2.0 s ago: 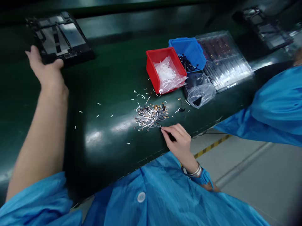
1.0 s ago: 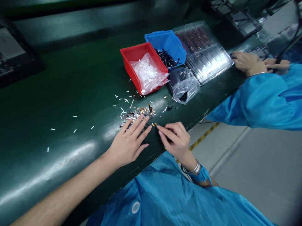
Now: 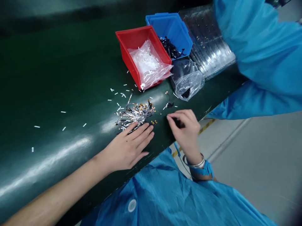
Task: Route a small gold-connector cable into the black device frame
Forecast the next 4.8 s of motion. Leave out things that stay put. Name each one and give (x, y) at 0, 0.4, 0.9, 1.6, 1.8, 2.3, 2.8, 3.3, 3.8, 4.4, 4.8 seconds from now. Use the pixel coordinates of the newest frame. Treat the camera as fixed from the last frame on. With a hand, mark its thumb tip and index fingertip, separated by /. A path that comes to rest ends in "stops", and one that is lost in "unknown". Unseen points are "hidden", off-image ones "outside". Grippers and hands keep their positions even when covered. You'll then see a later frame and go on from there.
right hand: (170, 114)/(168, 117) (158, 121)/(157, 125) (160, 126)/(155, 122) (161, 130)/(154, 121) (160, 129)/(154, 122) (172, 112)/(167, 110) (170, 114)/(167, 115) (166, 117)/(164, 119) (158, 122)/(157, 124) (156, 127)/(151, 124) (156, 128)/(149, 124)

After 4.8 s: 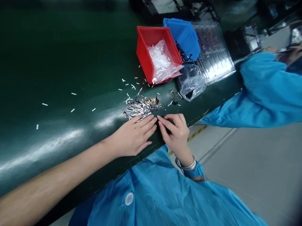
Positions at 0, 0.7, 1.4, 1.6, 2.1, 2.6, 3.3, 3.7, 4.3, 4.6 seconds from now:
left hand: (153, 141)/(157, 125) (151, 119)/(153, 98) (157, 132)/(161, 117) (158, 132)/(161, 117) (158, 132)/(160, 118) (158, 133)/(159, 118) stops
right hand: (162, 121)/(156, 116) (160, 120)/(158, 113) (178, 111)/(173, 107) (177, 108)/(174, 104) (177, 107)/(173, 104) (175, 105)/(173, 105) (179, 112)/(175, 112) (174, 113)/(175, 118) (173, 113)/(172, 116) (168, 109)/(166, 113)

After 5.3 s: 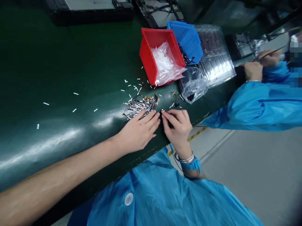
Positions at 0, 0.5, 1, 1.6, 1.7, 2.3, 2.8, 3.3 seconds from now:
right hand: (165, 115)/(161, 113) (165, 115)/(160, 111) (167, 118)/(163, 112) (167, 116)/(163, 110) (170, 116)/(165, 111) (180, 111)/(174, 109) (179, 110)/(174, 109) (173, 110)/(171, 112)

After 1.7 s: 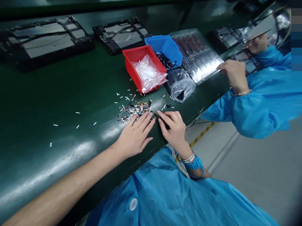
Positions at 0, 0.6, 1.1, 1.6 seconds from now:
left hand: (153, 137)/(155, 120) (155, 140)/(158, 126) (154, 141)/(157, 127) (155, 141)/(156, 124)
right hand: (162, 118)/(157, 114) (171, 112)/(165, 111) (170, 112)/(165, 111) (164, 112)/(163, 114)

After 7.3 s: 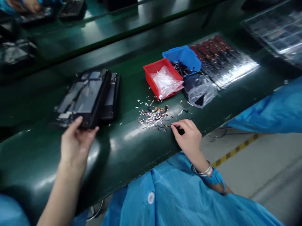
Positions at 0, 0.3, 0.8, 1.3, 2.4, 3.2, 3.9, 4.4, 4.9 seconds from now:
black device frame with silver panels: (84, 99) (99, 140) (100, 137) stops
black device frame with silver panels: (108, 95) (126, 124) (123, 117) stops
left hand: (82, 119)/(81, 115) (124, 174)/(128, 166) (169, 144)/(172, 125) (170, 144)/(171, 126) (162, 148)/(166, 132) (162, 150)/(166, 131) (160, 139)/(166, 131) (147, 119)/(153, 114) (148, 121)/(155, 117)
right hand: (173, 124)/(171, 126) (172, 124)/(171, 126) (175, 118)/(173, 120) (174, 119)/(171, 121) (170, 124)/(169, 126) (167, 132)/(165, 126) (172, 127)/(167, 126) (163, 131)/(163, 133) (163, 132)/(161, 133)

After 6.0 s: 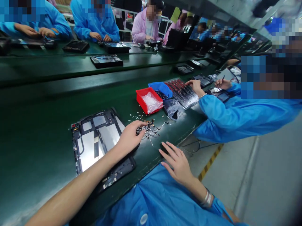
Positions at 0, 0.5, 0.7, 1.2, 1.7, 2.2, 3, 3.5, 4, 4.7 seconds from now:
black device frame with silver panels: (99, 146) (99, 146) (99, 146) (99, 146) (99, 146) (99, 146) (99, 146) (103, 149) (108, 148) (108, 148)
small black cable with gold connector: hidden (154, 155) (152, 147) (135, 117) (138, 119) (138, 120) (134, 117) (100, 134) (90, 152) (90, 152)
left hand: (144, 129)/(148, 126) (146, 130)/(150, 127) (151, 133)/(154, 134) (139, 114)/(138, 123) (141, 123)/(147, 119) (137, 119)/(141, 122) (137, 117)/(139, 123) (76, 165)/(69, 155) (85, 181)/(85, 166) (91, 178)/(92, 162)
right hand: (161, 159)/(157, 147) (168, 161)/(160, 160) (164, 148)/(158, 149) (140, 118)/(134, 118) (141, 117)/(137, 116) (150, 96)/(146, 92) (142, 112)/(134, 112) (100, 128)/(95, 121) (87, 147)/(82, 141) (89, 146)/(89, 146)

